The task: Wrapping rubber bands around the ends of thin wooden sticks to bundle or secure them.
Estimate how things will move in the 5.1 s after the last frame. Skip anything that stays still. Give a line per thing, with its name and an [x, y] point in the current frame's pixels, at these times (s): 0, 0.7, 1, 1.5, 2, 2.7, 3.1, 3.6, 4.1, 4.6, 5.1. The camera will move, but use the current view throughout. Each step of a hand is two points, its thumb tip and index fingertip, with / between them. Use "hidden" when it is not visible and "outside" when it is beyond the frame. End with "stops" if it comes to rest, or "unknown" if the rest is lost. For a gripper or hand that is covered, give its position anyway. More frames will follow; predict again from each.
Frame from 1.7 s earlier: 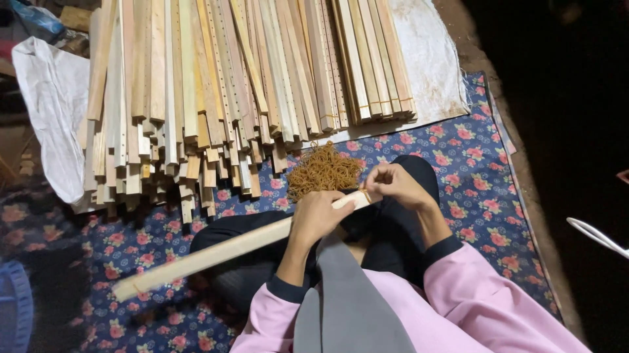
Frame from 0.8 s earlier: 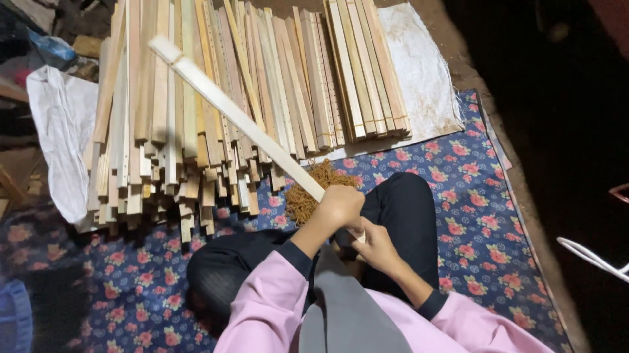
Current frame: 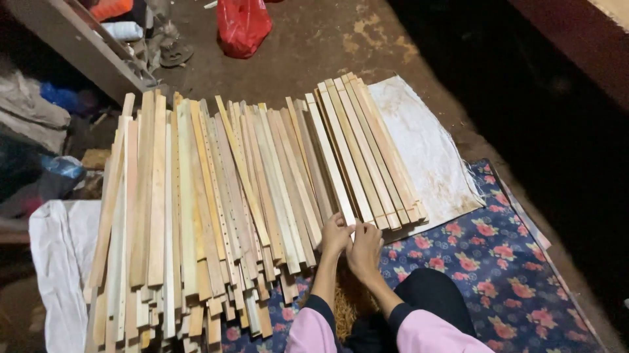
yellowish wooden stick pair: [242, 169] [242, 169] [242, 169] [242, 169] [260, 178] [253, 275] [250, 278] [258, 260] [261, 254] [262, 261] [290, 286]
left hand: [357, 228]/[342, 214] [350, 210]/[339, 204] [339, 280]/[330, 267] [267, 323]/[272, 304] [260, 323]/[265, 309] [262, 344]/[260, 322] [256, 345]/[253, 321] [262, 326]/[262, 306] [267, 314]/[264, 298] [282, 321]/[281, 310] outside
right hand: [348, 237]/[354, 229] [349, 223]/[350, 209] [331, 279]/[326, 271] [276, 278]/[276, 275] [269, 240]/[274, 244] outside [261, 257]/[262, 245] [264, 272]/[269, 252] [259, 285]/[263, 275] outside [306, 290]/[303, 263]

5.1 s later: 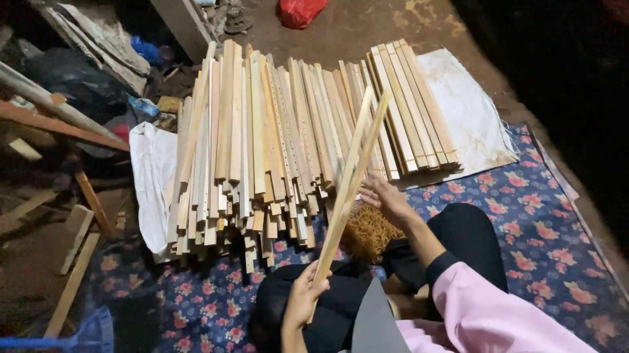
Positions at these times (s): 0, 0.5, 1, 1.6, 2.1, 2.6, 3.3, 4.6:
yellowish wooden stick pair: [346, 201] [364, 230] [354, 248] [349, 251] [350, 248] [348, 249] [350, 249] [340, 252]
left hand: [327, 287]/[324, 261] [296, 303]/[303, 282] [366, 249]/[366, 228] [360, 249]/[360, 231] [363, 248]/[361, 229] [351, 253]/[349, 239] [354, 255]/[346, 241] [326, 276]/[323, 260]
right hand: [373, 181]/[366, 171] [387, 205]/[385, 205] [391, 213]/[390, 216] [401, 206]/[389, 208] [398, 203]/[389, 206] [429, 189]/[434, 176] [430, 190]/[429, 178] [421, 193]/[423, 191]

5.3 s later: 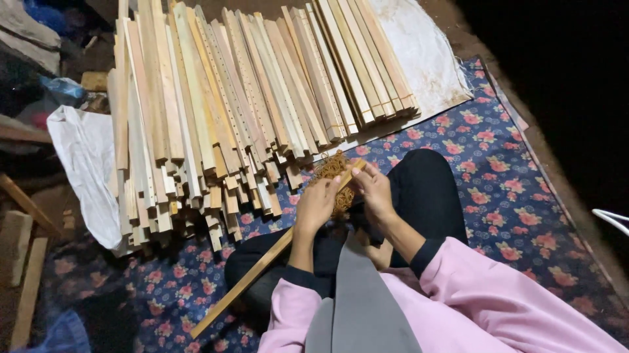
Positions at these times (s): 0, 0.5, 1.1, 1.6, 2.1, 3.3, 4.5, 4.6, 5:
yellowish wooden stick pair: [280, 246] [275, 258] [271, 265] [273, 262] [268, 255] [265, 275] [255, 280] [240, 281] [198, 238]
left hand: [341, 177]/[336, 187] [334, 201]/[334, 216] [343, 207]/[339, 221] [336, 203]/[334, 220] [328, 200]/[329, 215] [329, 206]/[327, 225] [333, 211]/[328, 222] [334, 217]/[328, 229] [346, 225]/[326, 235]
right hand: [355, 171]/[358, 163] [369, 156]/[368, 155] [345, 163]/[348, 164] [315, 172]/[313, 171] [333, 184]/[334, 178] [339, 208]/[342, 206] [342, 198]/[339, 186] [345, 207]/[341, 199] [353, 226]/[345, 214]

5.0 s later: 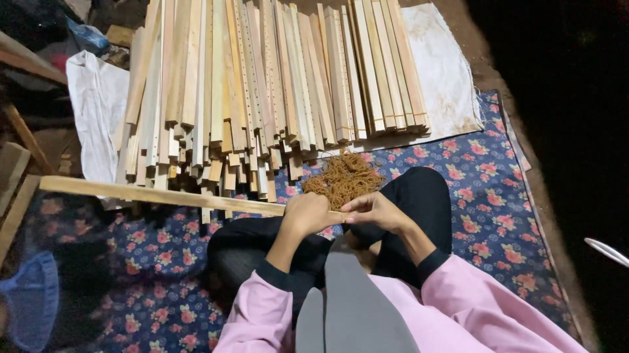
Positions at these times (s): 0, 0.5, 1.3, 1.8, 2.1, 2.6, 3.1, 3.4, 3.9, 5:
yellowish wooden stick pair: [197, 200] [236, 130] [332, 109] [295, 205] [295, 209] [294, 209] [258, 239] [256, 243] [256, 245] [255, 249]
left hand: [343, 218]/[322, 224] [349, 181]/[345, 160] [304, 192]/[302, 195] [277, 232]/[270, 223] [281, 233]/[274, 220] [276, 234]/[275, 219] [321, 183]/[314, 193] [322, 189]/[314, 201] [322, 192]/[314, 202] [335, 206]/[322, 207]
right hand: [348, 222]/[343, 208] [334, 238]/[338, 242] [356, 155]/[351, 135] [387, 119]/[382, 109] [380, 126]/[380, 115] [376, 129]/[377, 119] [344, 164]/[347, 157] [363, 171]/[364, 166] [365, 172]/[365, 171] [339, 187]/[339, 172]

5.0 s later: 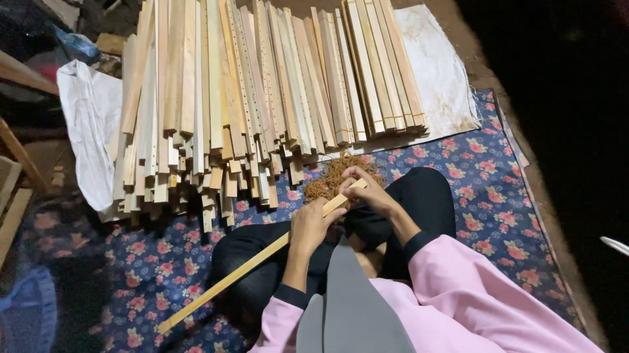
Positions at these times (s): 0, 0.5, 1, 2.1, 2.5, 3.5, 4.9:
yellowish wooden stick pair: [262, 256] [257, 250] [260, 257] [281, 116] [320, 93] [365, 40] [352, 61]
left hand: [343, 210]/[328, 211] [320, 190]/[308, 197] [336, 213]/[321, 213] [358, 200]/[340, 188] [362, 199]/[348, 185] [368, 122]/[358, 114] [290, 179]/[289, 174]
right hand: [344, 191]/[344, 175] [396, 215]/[395, 223] [353, 190]/[351, 172] [353, 216]/[353, 200] [352, 222]/[358, 208] [366, 123]/[374, 108] [290, 134]/[301, 121]

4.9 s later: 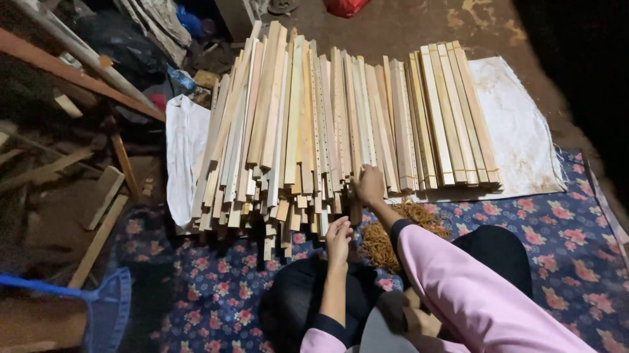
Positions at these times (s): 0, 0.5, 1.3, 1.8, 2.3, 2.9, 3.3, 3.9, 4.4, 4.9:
pinkish wooden stick pair: [353, 118] [338, 162] [320, 168] [326, 166] [357, 243] [332, 263] stops
left hand: [347, 223]/[346, 217] [350, 205]/[342, 202] [322, 200]/[326, 201] [338, 210]/[333, 207] [305, 302]/[314, 286] [370, 250]/[362, 232] [374, 246]/[368, 231] [377, 249]/[371, 235] [378, 254]/[376, 236] [379, 253]/[376, 236]
right hand: [351, 178]/[363, 167] [350, 240]/[348, 223] [340, 186]/[347, 181] [336, 239]/[339, 234] [407, 186]/[394, 182] [381, 217]/[379, 220] [382, 295]/[389, 299] [420, 218]/[420, 216] [436, 208]/[432, 198] [439, 203]/[434, 198]

